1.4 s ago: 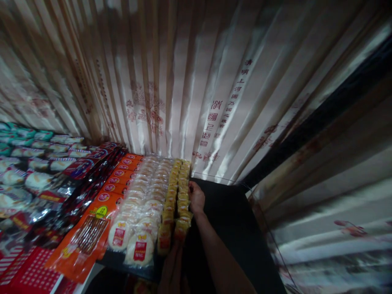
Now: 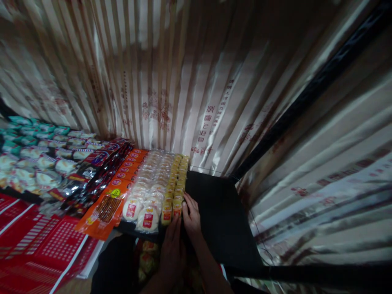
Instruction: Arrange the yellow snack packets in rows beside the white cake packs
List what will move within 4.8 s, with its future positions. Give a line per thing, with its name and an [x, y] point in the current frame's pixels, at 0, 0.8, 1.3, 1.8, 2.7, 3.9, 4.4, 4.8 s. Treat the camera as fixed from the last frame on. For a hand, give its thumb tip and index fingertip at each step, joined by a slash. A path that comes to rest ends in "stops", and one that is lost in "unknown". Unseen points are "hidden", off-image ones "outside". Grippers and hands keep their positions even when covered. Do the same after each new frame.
left hand: [177, 240]/[180, 220] [177, 239]/[180, 220] [178, 239]/[180, 220] [178, 239]/[181, 220] [178, 239]/[181, 220] [157, 289]/[162, 267] [158, 274]/[162, 255] [162, 264]/[166, 251]
right hand: [185, 204]/[182, 195] [189, 194]/[189, 186] [191, 189]/[187, 181] [188, 187]/[185, 179] [185, 176]/[180, 171] [181, 277]/[176, 265] [179, 275]/[173, 259] [174, 271]/[168, 252]

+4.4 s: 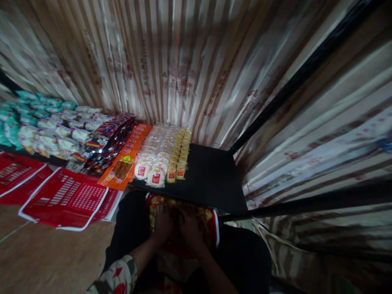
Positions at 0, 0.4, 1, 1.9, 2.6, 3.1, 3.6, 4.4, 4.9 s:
yellow snack packet: hidden hidden hidden [197, 198] [207, 191] [209, 154] [200, 140] [196, 137] [195, 139]
left hand: [167, 215]/[169, 205] [169, 210]/[172, 203] [175, 209]/[180, 208] [196, 214]/[199, 202] [200, 191]/[206, 193] [209, 157]/[210, 154] unknown
right hand: [182, 216]/[178, 207] [179, 214]/[174, 203] [181, 214]/[176, 208] [200, 202]/[196, 199] [203, 191]/[202, 183] [209, 159]/[207, 158] [201, 146]/[201, 144] unknown

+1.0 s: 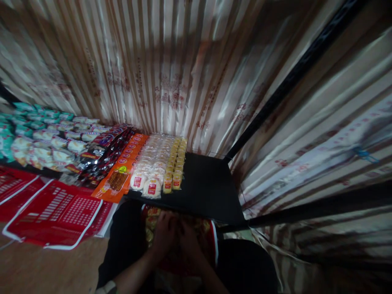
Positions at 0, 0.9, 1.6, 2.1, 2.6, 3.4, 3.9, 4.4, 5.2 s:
yellow snack packet: hidden [193, 209] [203, 201] [204, 164] [195, 150] [191, 147] stops
left hand: [171, 222]/[176, 220] [192, 226]/[195, 214] [196, 201]/[202, 204] [203, 167]/[205, 163] unknown
right hand: [177, 227]/[172, 221] [195, 214]/[192, 210] [199, 201]/[197, 193] [204, 168]/[203, 168] [196, 155]/[197, 153] unknown

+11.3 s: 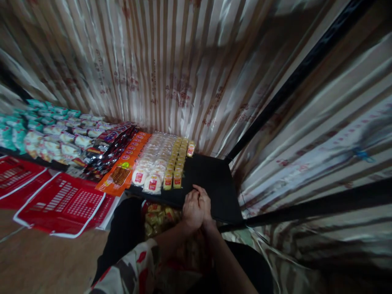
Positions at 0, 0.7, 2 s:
left hand: [201, 200]/[202, 194] [169, 219]/[173, 215] [171, 218]/[172, 212]
right hand: [197, 197]/[192, 189] [182, 225]/[176, 218] [185, 220]/[184, 209]

